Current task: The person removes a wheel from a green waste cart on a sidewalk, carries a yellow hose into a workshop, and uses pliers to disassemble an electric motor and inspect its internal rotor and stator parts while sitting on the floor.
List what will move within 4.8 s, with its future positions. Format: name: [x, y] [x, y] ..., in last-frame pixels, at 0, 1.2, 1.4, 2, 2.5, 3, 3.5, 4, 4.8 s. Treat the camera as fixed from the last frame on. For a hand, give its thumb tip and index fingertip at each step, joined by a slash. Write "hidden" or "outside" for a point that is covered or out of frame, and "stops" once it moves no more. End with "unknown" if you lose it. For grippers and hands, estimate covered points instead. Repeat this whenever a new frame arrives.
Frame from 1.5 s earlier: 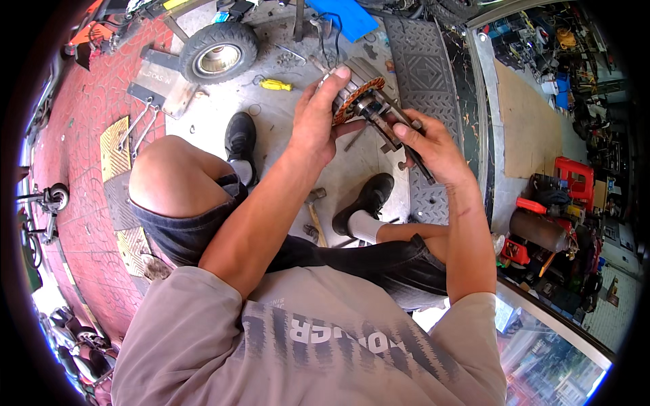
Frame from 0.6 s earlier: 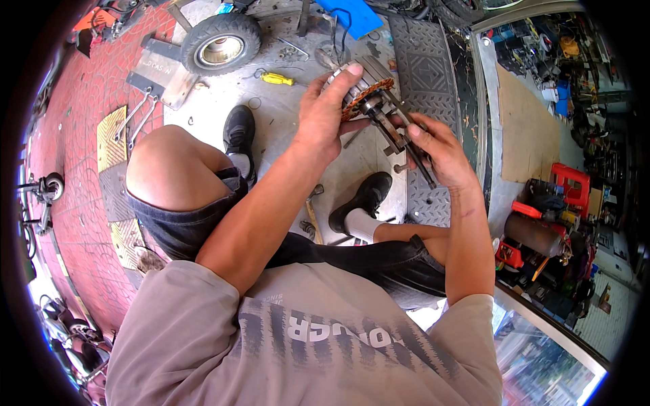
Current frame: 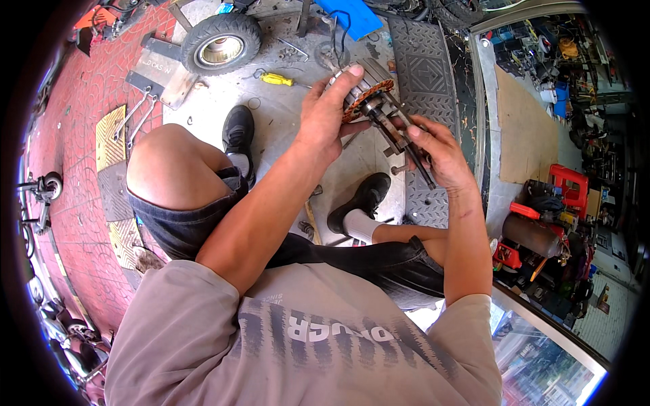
motor stator with copper windings and shaft: [364, 89] [364, 95] [366, 100] [362, 91] [349, 92] [332, 89] [335, 91] [336, 91] [338, 97]
metal gear puller: [398, 135] [414, 141] [407, 143] [404, 133] [403, 132] [380, 132] [382, 132] stops
left hand: [359, 71]/[343, 81] [365, 81]/[354, 77] [369, 82]/[356, 88] [360, 75]/[352, 82] [350, 79]/[350, 77] [319, 72]/[321, 82] [321, 72]/[325, 82] [323, 73]/[320, 84] [323, 74]/[330, 87]
right hand: [412, 127]/[397, 125] [421, 133]/[414, 126] [423, 137]/[418, 129] [416, 129]/[405, 121] [419, 125]/[410, 119] [398, 116]/[380, 123] [393, 121]/[380, 122] [391, 120]/[381, 126] [388, 123]/[381, 135]

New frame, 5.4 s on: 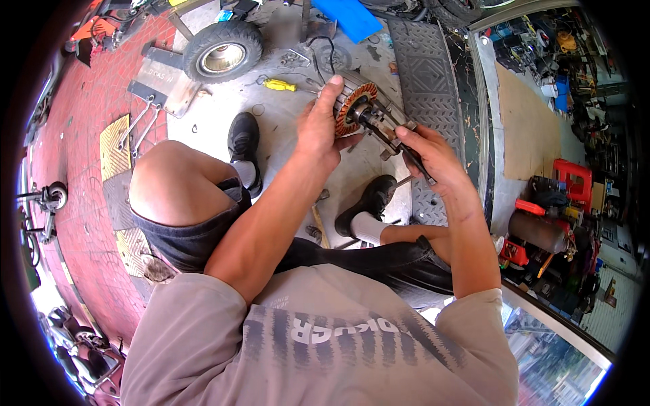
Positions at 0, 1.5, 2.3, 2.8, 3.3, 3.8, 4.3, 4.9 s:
motor stator with copper windings and shaft: [351, 104] [337, 82] [313, 137] [312, 150] [317, 152] [312, 153] [307, 158] [307, 158]
metal gear puller: [396, 138] [401, 126] [385, 147] [384, 151] [385, 149] [375, 142] [371, 129] [372, 130]
left hand: [337, 78]/[346, 94] [325, 61]/[345, 76] [309, 116]/[311, 131] [318, 142]/[299, 146] [325, 148]/[303, 147] [313, 140]/[282, 135] [361, 106]/[382, 115] [363, 112]/[368, 111]
right hand: [400, 127]/[396, 139] [410, 143]/[401, 139] [386, 149]/[386, 152] [387, 156]/[386, 160] [387, 157]/[387, 160] [380, 148]/[379, 154] [374, 135]/[371, 130] [394, 125]/[393, 122]

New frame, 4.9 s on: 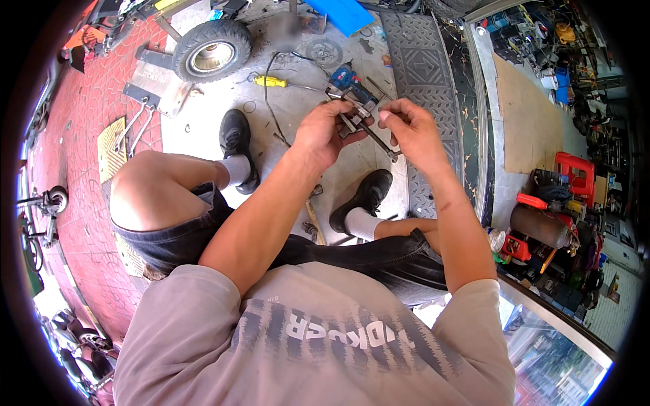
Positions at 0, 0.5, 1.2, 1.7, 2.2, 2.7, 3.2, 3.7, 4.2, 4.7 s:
metal gear puller: [360, 122] [372, 126] [372, 135] stops
left hand: [349, 104]/[355, 103] [363, 116]/[373, 110] [356, 112]/[372, 118] [356, 113]/[372, 117] [361, 115]/[377, 119] stops
right hand: [381, 116]/[381, 113] [389, 105]/[388, 113] [389, 110]/[390, 116] [389, 117]/[393, 122] [393, 111]/[396, 118] [393, 115]/[399, 122] [392, 113]/[398, 119] [393, 112]/[402, 123] [393, 113]/[402, 120] [391, 112]/[398, 114]

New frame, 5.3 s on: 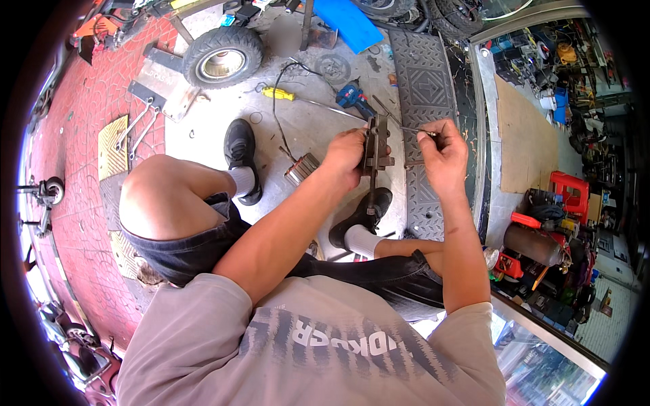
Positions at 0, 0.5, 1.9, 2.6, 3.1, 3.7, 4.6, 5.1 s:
motor stator with copper windings and shaft: [302, 170] [302, 170] [302, 170] [302, 170] [302, 170] [305, 166] [366, 155] [404, 152]
metal gear puller: [375, 152] [375, 151] [351, 142] [330, 137] [322, 131] [335, 132] hidden hidden
flat metal puller jaw: [382, 143] [381, 142] [355, 136] [330, 130] [379, 141] [355, 126] [464, 167] [458, 212]
thin metal bolt: [418, 131] [403, 138] [375, 142] hidden hidden hidden hidden hidden
left hand: [368, 130]/[381, 134] [373, 131]/[384, 136] [340, 120]/[353, 126] [328, 135]/[325, 128] [319, 131]/[311, 125] [305, 179]/[288, 158] [343, 184]/[352, 138] [388, 194]/[378, 127]
right hand: [418, 136]/[421, 132] [404, 142]/[408, 140] [387, 136]/[386, 148] [334, 132]/[333, 141] [379, 133]/[377, 139] [356, 125]/[347, 130] [474, 178]/[470, 159] [447, 226]/[473, 196]

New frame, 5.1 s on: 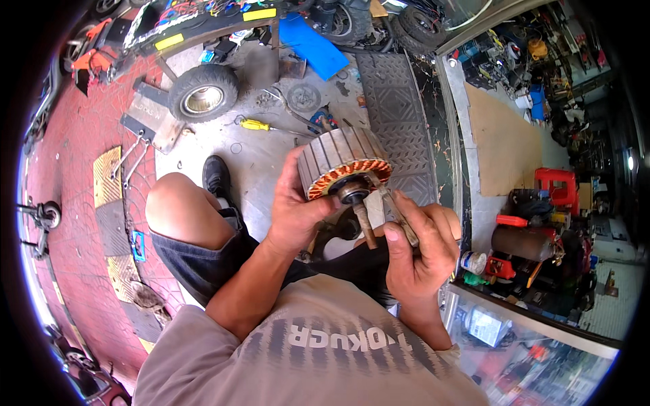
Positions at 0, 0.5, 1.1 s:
left hand: [337, 204]/[323, 147] [338, 203]/[324, 147] [341, 214]/[337, 159]
right hand: [385, 225]/[403, 193] [376, 232]/[389, 197] [386, 267]/[384, 149]

